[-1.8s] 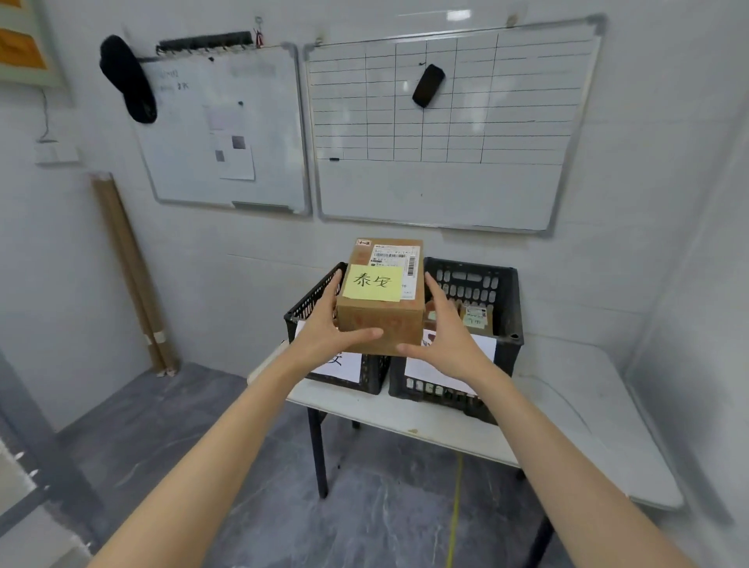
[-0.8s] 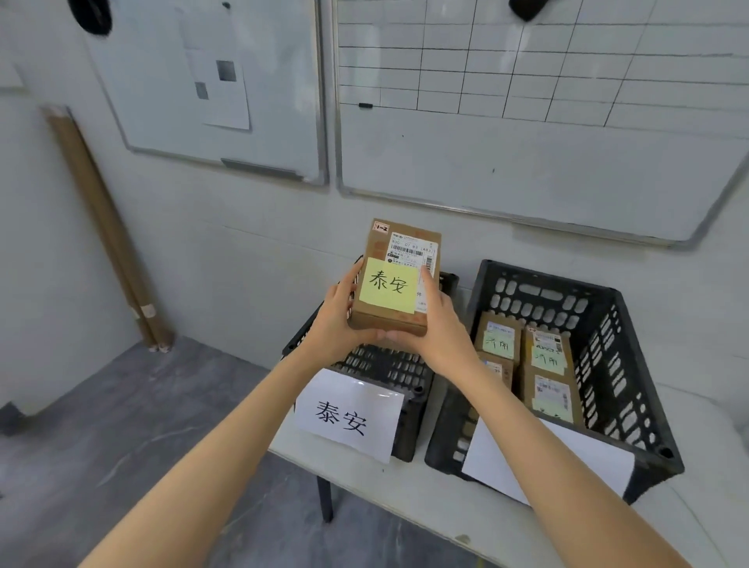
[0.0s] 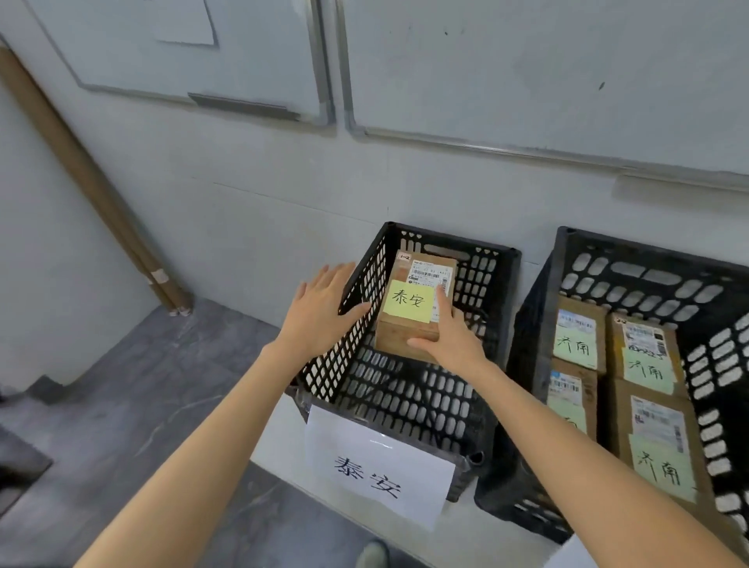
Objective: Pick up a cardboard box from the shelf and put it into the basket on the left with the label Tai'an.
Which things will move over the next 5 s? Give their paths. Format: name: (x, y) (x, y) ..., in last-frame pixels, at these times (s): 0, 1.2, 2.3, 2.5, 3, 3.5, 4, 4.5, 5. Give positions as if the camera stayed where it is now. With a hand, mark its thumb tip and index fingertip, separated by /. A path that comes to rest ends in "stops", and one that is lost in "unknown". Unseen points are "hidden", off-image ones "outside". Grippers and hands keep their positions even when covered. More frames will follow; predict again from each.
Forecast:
cardboard box with yellow note: (415, 305) (398, 302) (399, 314) stops
left hand: (367, 298)/(350, 256) (340, 273)/(337, 248) (223, 478)/(206, 400) outside unknown
right hand: (407, 339)/(441, 281) (386, 336)/(406, 293) (334, 429)/(359, 352) outside/(249, 466) unknown

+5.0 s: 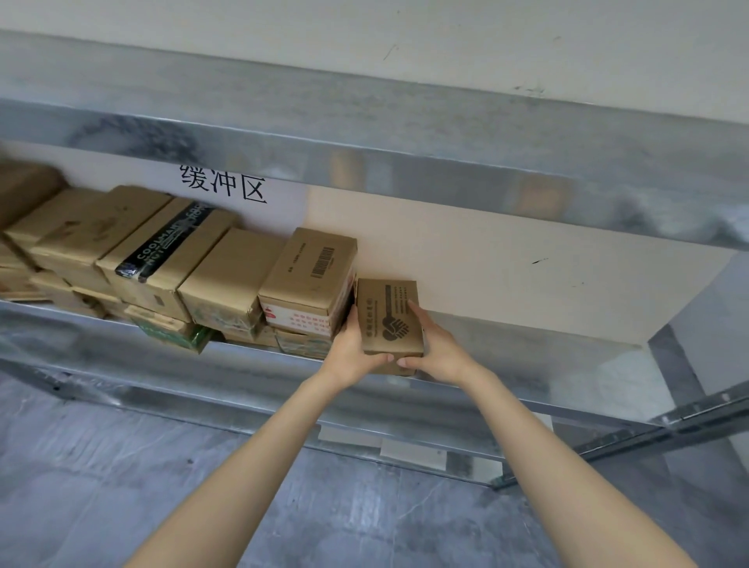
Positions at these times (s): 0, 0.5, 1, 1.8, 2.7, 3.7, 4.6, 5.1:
cardboard box with black logo and green note: (390, 317) (438, 318) outside hidden hidden outside outside outside
left hand: (392, 357)/(372, 304) (445, 361)/(410, 296) outside/(675, 346) unknown
right hand: (397, 364)/(413, 300) (439, 377)/(467, 300) outside unknown

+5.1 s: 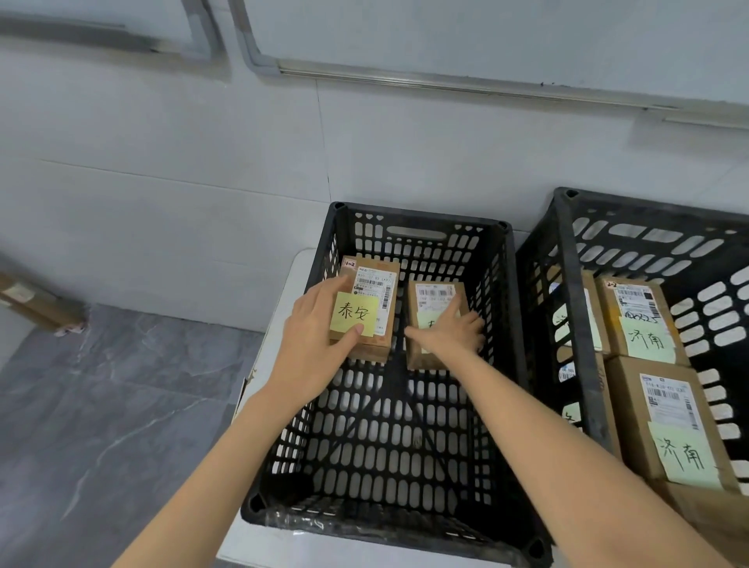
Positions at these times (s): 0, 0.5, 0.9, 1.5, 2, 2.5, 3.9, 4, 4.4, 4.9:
cardboard box with black logo and green note: (437, 321) (431, 271) (441, 283) (438, 293) (433, 299) (434, 312) stops
left hand: (358, 323)/(350, 273) (377, 311)/(368, 264) (360, 297)/(351, 253) (366, 297)/(352, 252) (368, 303)/(354, 256) (354, 325)/(322, 270) unknown
right hand: (404, 333)/(460, 292) (430, 312)/(434, 226) (448, 316)/(433, 236) (450, 324)/(423, 256) (452, 327)/(417, 266) (404, 308)/(407, 239) unknown

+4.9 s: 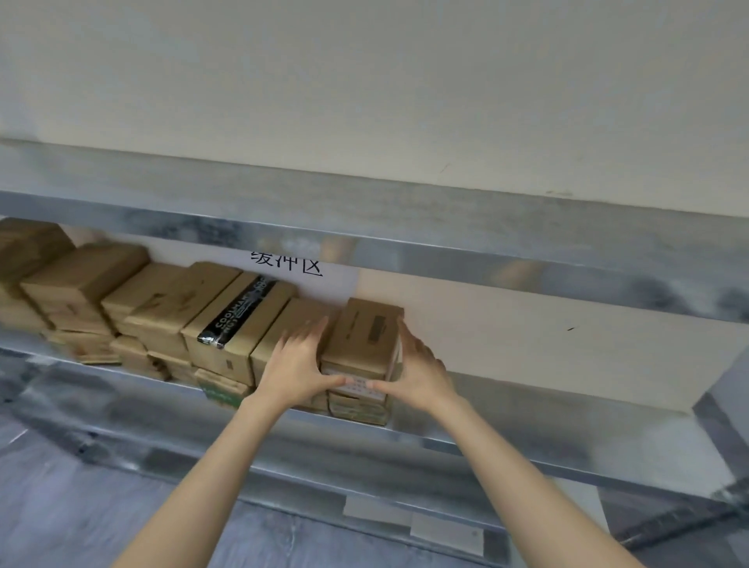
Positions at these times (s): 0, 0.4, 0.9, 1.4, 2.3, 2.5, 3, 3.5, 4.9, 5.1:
cardboard box with red-and-white tape and green note: (362, 345) (364, 344) (409, 343) (629, 403) hidden hidden hidden hidden outside outside
left hand: (351, 376)/(323, 311) (356, 370)/(336, 315) (402, 372)/(378, 313) (622, 455)/(589, 361) unknown
right hand: (365, 384)/(401, 315) (367, 384)/(402, 318) (408, 389)/(436, 322) (629, 471)/(669, 376) unknown

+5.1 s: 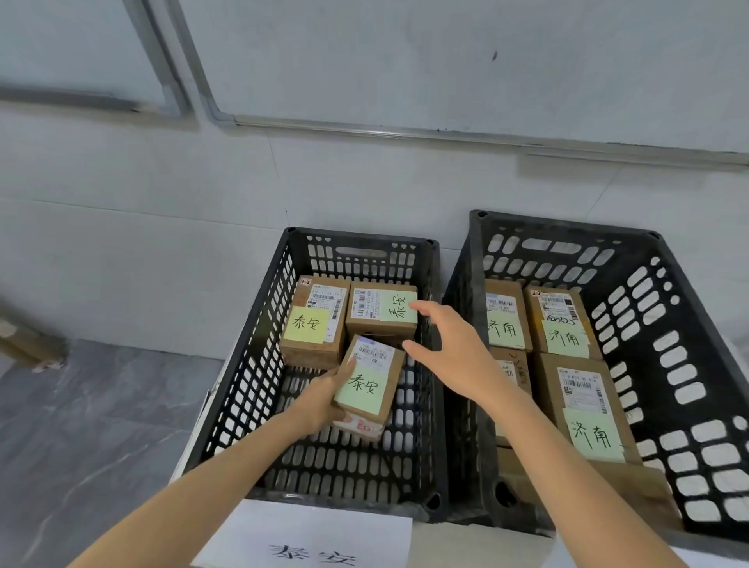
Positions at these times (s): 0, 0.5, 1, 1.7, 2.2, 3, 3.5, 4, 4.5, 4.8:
cardboard box with red-and-white tape and green note: (369, 385) (369, 390) (371, 401) (380, 377) (381, 355) (384, 366) stops
left hand: (352, 415)/(356, 357) (368, 420)/(368, 375) (341, 380)/(401, 361) (376, 404)/(388, 339) (381, 379)/(387, 324) (313, 340)/(288, 277) unknown
right hand: (404, 340)/(409, 295) (401, 335)/(403, 297) (404, 342)/(405, 306) (413, 344)/(417, 302) (416, 346)/(418, 299) (363, 338)/(369, 252) unknown

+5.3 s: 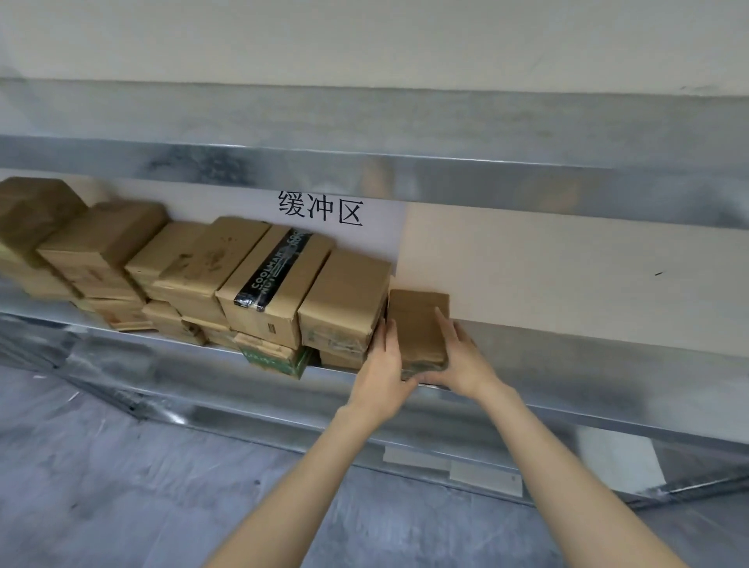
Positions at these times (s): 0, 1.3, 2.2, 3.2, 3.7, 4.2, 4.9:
plain taped cardboard box with green note: (418, 331) (569, 332) hidden hidden hidden hidden outside
left hand: (422, 371)/(387, 314) (569, 392)/(528, 304) unknown
right hand: (408, 378)/(438, 305) (613, 373)/(679, 287) unknown

